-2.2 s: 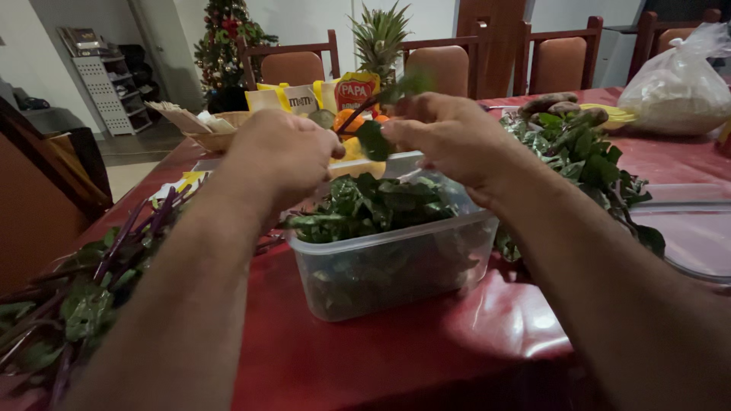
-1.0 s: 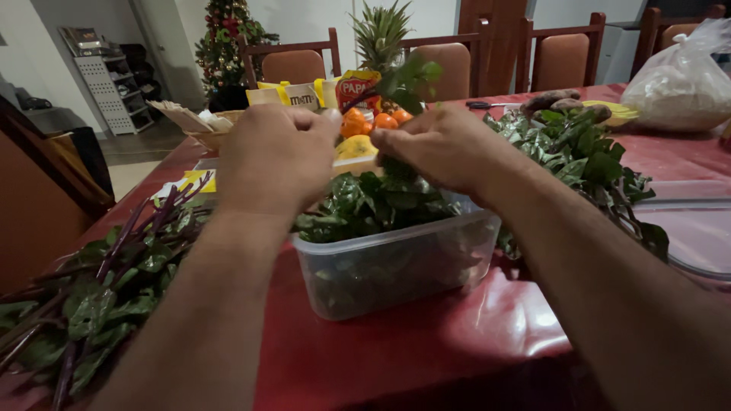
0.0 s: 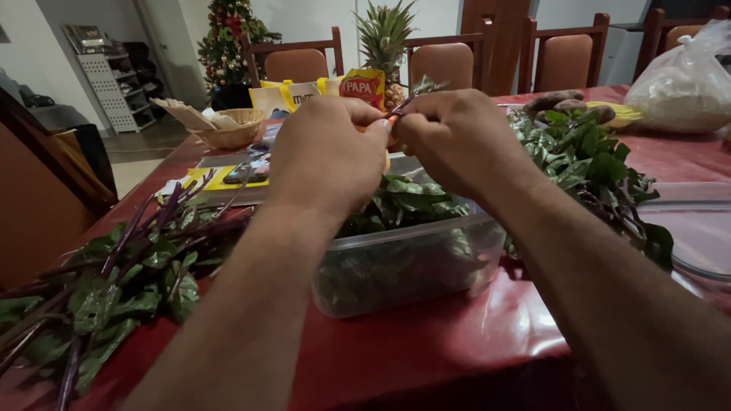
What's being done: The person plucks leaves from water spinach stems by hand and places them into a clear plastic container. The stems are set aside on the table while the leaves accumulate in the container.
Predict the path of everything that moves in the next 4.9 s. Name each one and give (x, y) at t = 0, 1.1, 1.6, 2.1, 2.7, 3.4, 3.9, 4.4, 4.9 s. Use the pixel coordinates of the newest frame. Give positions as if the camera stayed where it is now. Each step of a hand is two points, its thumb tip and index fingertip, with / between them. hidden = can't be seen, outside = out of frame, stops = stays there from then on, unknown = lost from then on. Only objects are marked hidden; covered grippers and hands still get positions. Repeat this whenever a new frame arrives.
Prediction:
purple water spinach stem with leaves: (394, 112) (387, 110) (374, 117) (374, 130) (331, 107) hidden hidden hidden hidden
left hand: (386, 124)/(383, 126) (368, 119)/(368, 131) (348, 126)/(348, 127) (359, 131)/(357, 127) (313, 119)/(312, 115) (363, 135)/(354, 131) (359, 146)/(352, 147) (364, 149)/(356, 152) (363, 150)/(355, 152)
right hand: (404, 122)/(403, 128) (401, 117)/(391, 132) (432, 124)/(427, 121) (393, 153)/(395, 162) (421, 99)/(402, 111) (494, 167)/(503, 156) (465, 177)/(465, 173) (466, 178)/(470, 178) (468, 163)/(481, 169)

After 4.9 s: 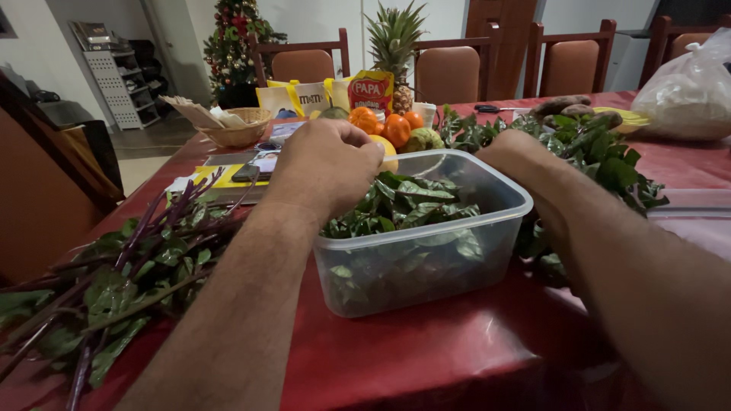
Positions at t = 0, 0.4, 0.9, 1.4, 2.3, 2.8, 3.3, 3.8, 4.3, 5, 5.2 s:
purple water spinach stem with leaves: hidden hidden (522, 74) (393, 100) (404, 118) (409, 127) (388, 116) (393, 130) (407, 125) (392, 123) (403, 117)
left hand: (375, 151)/(367, 153) (362, 151)/(351, 154) (356, 139)/(351, 141) (381, 79)/(391, 118) (388, 125)/(393, 125) (391, 134)/(398, 130) (372, 124)/(380, 120) (370, 147)/(389, 129) (380, 147)/(397, 126) (363, 129)/(378, 121) (380, 146)/(376, 122)
right hand: (476, 167)/(490, 172) (498, 155)/(513, 159) (525, 53)/(518, 48) (399, 99)/(394, 96) (418, 124)/(397, 126) (427, 120)/(415, 136) (451, 101)/(439, 84) (401, 143)/(397, 133) (422, 126)/(404, 147) (421, 124)/(407, 126) (420, 105)/(409, 117)

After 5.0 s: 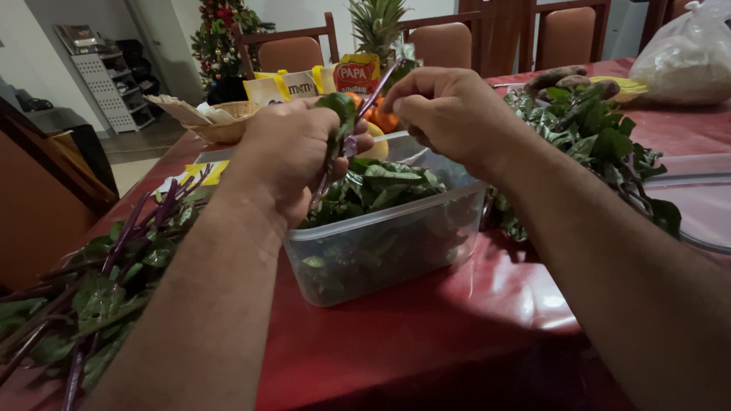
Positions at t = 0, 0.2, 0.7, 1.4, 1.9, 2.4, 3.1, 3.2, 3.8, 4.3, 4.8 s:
purple water spinach stem with leaves: (368, 105) (379, 98) (381, 105) (374, 121) (380, 114) (343, 91) (315, 160) (309, 151) (371, 128) (373, 121) (373, 106)
left hand: (338, 114)/(355, 104) (356, 130)/(353, 105) (368, 150)/(368, 78) (359, 131)/(364, 81) (353, 118)/(354, 119) (269, 123)/(293, 140) (220, 182)/(240, 188) (230, 203)/(224, 199) (350, 134)/(319, 111) (362, 143)/(343, 119) (345, 123)/(344, 130)
right hand: (399, 104)/(386, 108) (395, 85)/(386, 98) (370, 100)/(372, 119) (389, 119)/(386, 114) (402, 104)/(398, 109) (403, 78)/(395, 87) (399, 147)/(393, 133) (395, 138)/(390, 124) (389, 136)/(386, 127) (397, 118)/(396, 112) (383, 132)/(384, 126)

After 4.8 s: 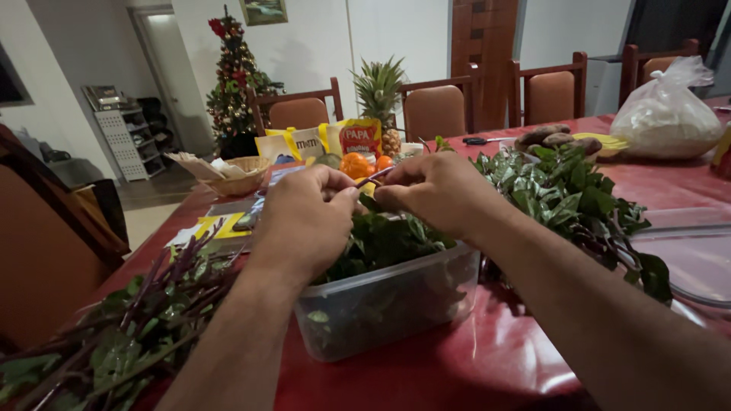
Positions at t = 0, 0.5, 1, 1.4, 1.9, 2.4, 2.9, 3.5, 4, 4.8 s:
purple water spinach stem with leaves: (375, 177) (375, 175) (359, 158) (365, 153) (385, 158) (364, 132) (370, 150) (383, 162) (317, 147) (344, 178)
left hand: (350, 193)/(349, 198) (359, 190)/(354, 185) (335, 173)/(338, 179) (336, 176)/(340, 185) (355, 183)/(353, 187) (336, 164)/(338, 172) (334, 177)/(337, 186) (354, 178)/(355, 179) (280, 162)/(280, 153) (314, 181)/(318, 173)
right hand: (384, 199)/(385, 192) (386, 185)/(387, 194) (400, 160)/(396, 173) (385, 171)/(374, 173) (361, 199)/(363, 197) (402, 165)/(400, 179) (394, 155)/(388, 154) (401, 166)/(389, 174) (391, 190)/(380, 197) (373, 183)/(370, 184)

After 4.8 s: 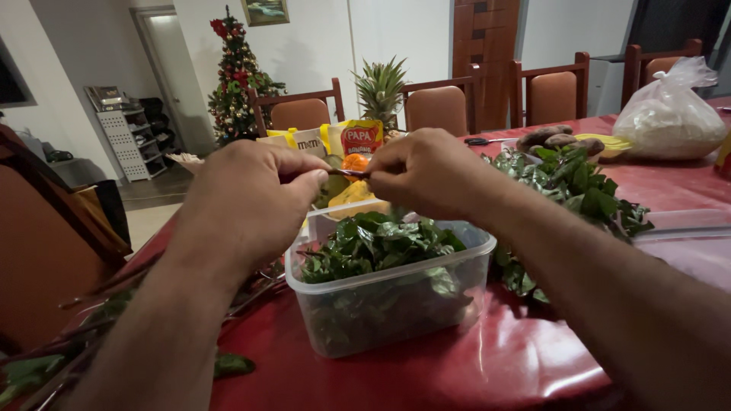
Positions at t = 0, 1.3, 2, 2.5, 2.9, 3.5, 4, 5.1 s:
purple water spinach stem with leaves: hidden hidden (491, 165) (465, 98) (310, 152) (276, 131) (328, 90) (371, 134)
left hand: (318, 177)/(322, 169) (393, 209)/(392, 188) (382, 197)/(378, 195) (384, 170)/(385, 181) (336, 148)/(343, 158) (297, 154)/(306, 154) (318, 158)/(329, 146) (352, 166)/(355, 174)
right hand: (377, 179)/(374, 180) (475, 207)/(472, 205) (502, 112)/(509, 108) (452, 96)/(462, 67) (355, 187)/(353, 164) (396, 201)/(397, 200) (380, 157)/(370, 157) (367, 206)/(357, 190)

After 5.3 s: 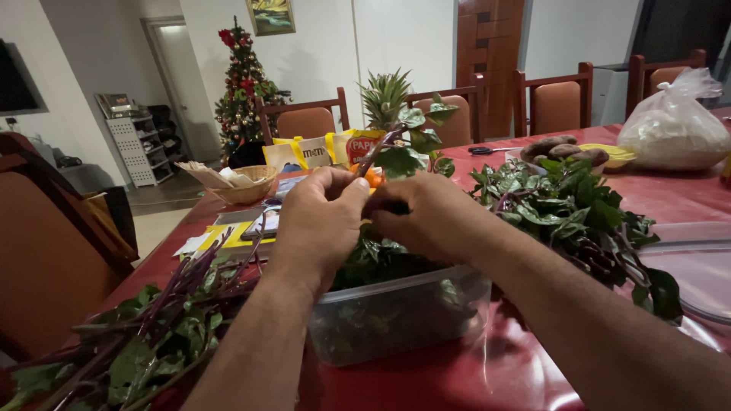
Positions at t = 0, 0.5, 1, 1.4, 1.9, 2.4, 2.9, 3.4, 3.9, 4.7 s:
purple water spinach stem with leaves: (379, 146) (377, 138) (384, 127) (374, 139) (379, 181) (386, 175) (380, 148) (383, 158) (394, 158) (376, 129)
left hand: (364, 182)/(365, 187) (360, 178)/(370, 178) (348, 169)/(363, 165) (351, 175)/(356, 159) (370, 191)/(378, 178) (375, 191)/(381, 180) (348, 168)/(347, 181) (357, 173)/(360, 186) (383, 170)/(381, 171) (350, 156)/(366, 168)
right hand: (373, 227)/(369, 213) (369, 234)/(374, 234) (398, 196)/(390, 213) (404, 171)/(402, 163) (385, 185)/(386, 178) (395, 198)/(397, 200) (436, 155)/(419, 170) (401, 180)/(399, 170) (391, 183)/(386, 175) (419, 157)/(408, 160)

